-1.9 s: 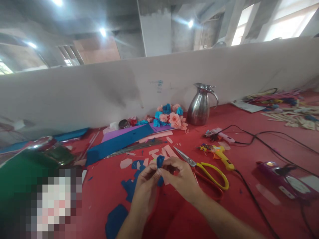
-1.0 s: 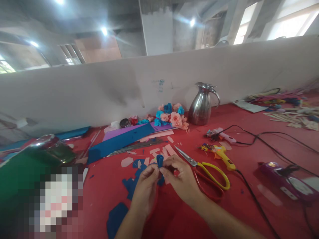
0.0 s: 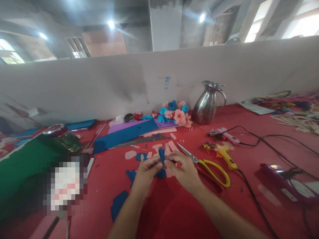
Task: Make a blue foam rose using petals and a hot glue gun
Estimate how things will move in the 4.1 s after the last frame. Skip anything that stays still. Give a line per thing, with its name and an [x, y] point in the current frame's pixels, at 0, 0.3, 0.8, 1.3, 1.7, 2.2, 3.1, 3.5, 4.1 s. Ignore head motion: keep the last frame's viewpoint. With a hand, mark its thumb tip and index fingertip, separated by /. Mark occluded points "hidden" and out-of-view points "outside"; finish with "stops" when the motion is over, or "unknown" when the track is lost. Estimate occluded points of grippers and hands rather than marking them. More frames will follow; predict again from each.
blue foam rose bud on a stem: [162, 155] [163, 153] [161, 153] [109, 149] [124, 146] [141, 147] [140, 153] [149, 156] [145, 155]
left hand: [164, 163]/[166, 161] [165, 163]/[165, 158] [159, 159]/[159, 157] [115, 148]/[115, 154] [128, 149]/[129, 153] [143, 153]/[144, 158] [152, 158]/[151, 159] [153, 165]/[152, 162] [159, 161]/[159, 162]
right hand: [165, 161]/[163, 167] [166, 160]/[161, 161] [166, 159]/[164, 161] [164, 171]/[160, 170] [167, 163]/[166, 162] [170, 161]/[168, 163] [164, 162]/[162, 163] [164, 160]/[161, 162] [164, 160]/[159, 162]

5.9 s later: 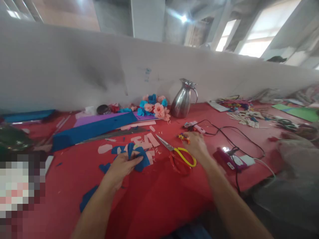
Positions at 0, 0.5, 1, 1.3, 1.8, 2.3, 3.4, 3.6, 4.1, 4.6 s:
blue foam rose bud on a stem: [131, 150] [150, 159] [150, 157] [151, 158] [151, 158] [151, 159] [129, 140] [132, 141] [137, 142] [139, 143]
yellow hot glue gun: [187, 138] [199, 144] [178, 177] [173, 177] [175, 175] [178, 176] [183, 143] stops
blue foam petal: [140, 154] [154, 175] [153, 173] [153, 173] [153, 174] [153, 174] [147, 140] [148, 140] [146, 140] [145, 141]
left hand: [145, 157]/[139, 162] [154, 172]/[151, 173] [151, 170]/[148, 172] [151, 170]/[148, 172] [150, 174]/[147, 174] [150, 174]/[145, 174] [131, 148]/[133, 151] [133, 146]/[134, 152] [141, 149]/[140, 151] [143, 149]/[141, 150]
right hand: [183, 141]/[181, 137] [196, 150]/[197, 146] [177, 186]/[185, 199] [171, 185]/[179, 194] [174, 184]/[179, 192] [177, 186]/[173, 181] [149, 137]/[147, 141] [150, 135]/[148, 138] [149, 137]/[146, 140] [148, 138]/[144, 141]

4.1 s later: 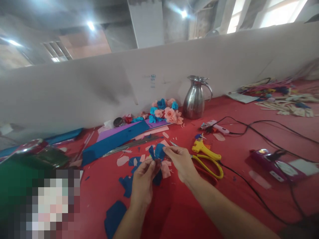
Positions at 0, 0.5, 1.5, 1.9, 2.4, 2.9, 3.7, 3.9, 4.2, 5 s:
blue foam rose bud on a stem: [152, 153] [153, 154] [155, 154] [154, 154] [152, 156] [152, 154] [144, 152] [148, 152] [149, 153] [151, 152]
left hand: [156, 161]/[155, 162] [158, 161]/[157, 162] [158, 162]/[157, 162] [156, 162]/[156, 162] [156, 162]/[157, 164] [155, 162]/[154, 161] [149, 161]/[149, 159] [153, 162]/[152, 159] [155, 163]/[155, 159] [150, 161]/[148, 158]
right hand: [162, 147]/[160, 151] [162, 149]/[158, 152] [159, 153]/[154, 157] [157, 158]/[153, 156] [155, 161]/[152, 158] [152, 160]/[152, 159] [161, 152]/[160, 150] [153, 161]/[152, 158] [155, 160]/[153, 159] [154, 157]/[155, 159]

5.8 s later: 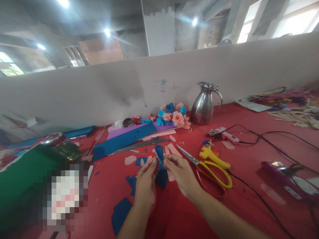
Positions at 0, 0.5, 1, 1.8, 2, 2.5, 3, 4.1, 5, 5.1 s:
blue foam rose bud on a stem: [159, 153] [158, 154] [157, 155] [155, 155] [155, 155] [155, 156] [156, 157] [164, 159] [160, 156] [160, 155]
left hand: [157, 160]/[156, 159] [159, 161]/[157, 160] [160, 162]/[157, 162] [160, 162]/[156, 161] [160, 162]/[157, 161] [161, 164]/[159, 166] [163, 165]/[161, 162] stops

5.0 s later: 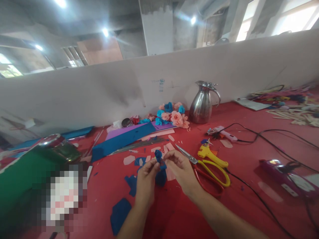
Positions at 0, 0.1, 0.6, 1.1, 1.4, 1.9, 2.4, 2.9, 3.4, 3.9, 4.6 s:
right hand: [166, 160]/[165, 161] [164, 162]/[163, 161] [162, 164]/[162, 163] [160, 165]/[158, 162] [163, 165]/[164, 161] [165, 162]/[165, 162] [164, 163]/[161, 162] [166, 167]/[162, 163] [169, 160]/[169, 163] [169, 159]/[167, 162] [164, 165]/[159, 161]

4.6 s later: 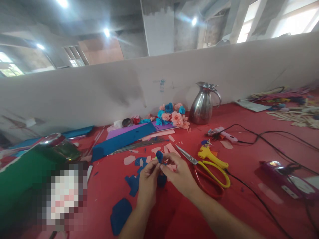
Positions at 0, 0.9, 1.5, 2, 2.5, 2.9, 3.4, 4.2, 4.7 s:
blue foam rose bud on a stem: [159, 157] [163, 162] [160, 157] [163, 157] [165, 158] [160, 156] [139, 151] [145, 151] [143, 156]
left hand: [162, 164]/[164, 163] [163, 166]/[166, 168] [161, 164]/[162, 170] [162, 165]/[164, 169] [163, 165]/[164, 168] [160, 163]/[161, 163] [144, 157]/[145, 159] [147, 158]/[148, 162] [154, 163]/[153, 163]
right hand: [164, 165]/[160, 161] [159, 169]/[160, 167] [161, 163]/[161, 159] [173, 156]/[167, 158] [173, 156]/[168, 158] [173, 156]/[166, 160] [171, 162]/[165, 163] [164, 169]/[163, 167] [165, 167]/[164, 168]

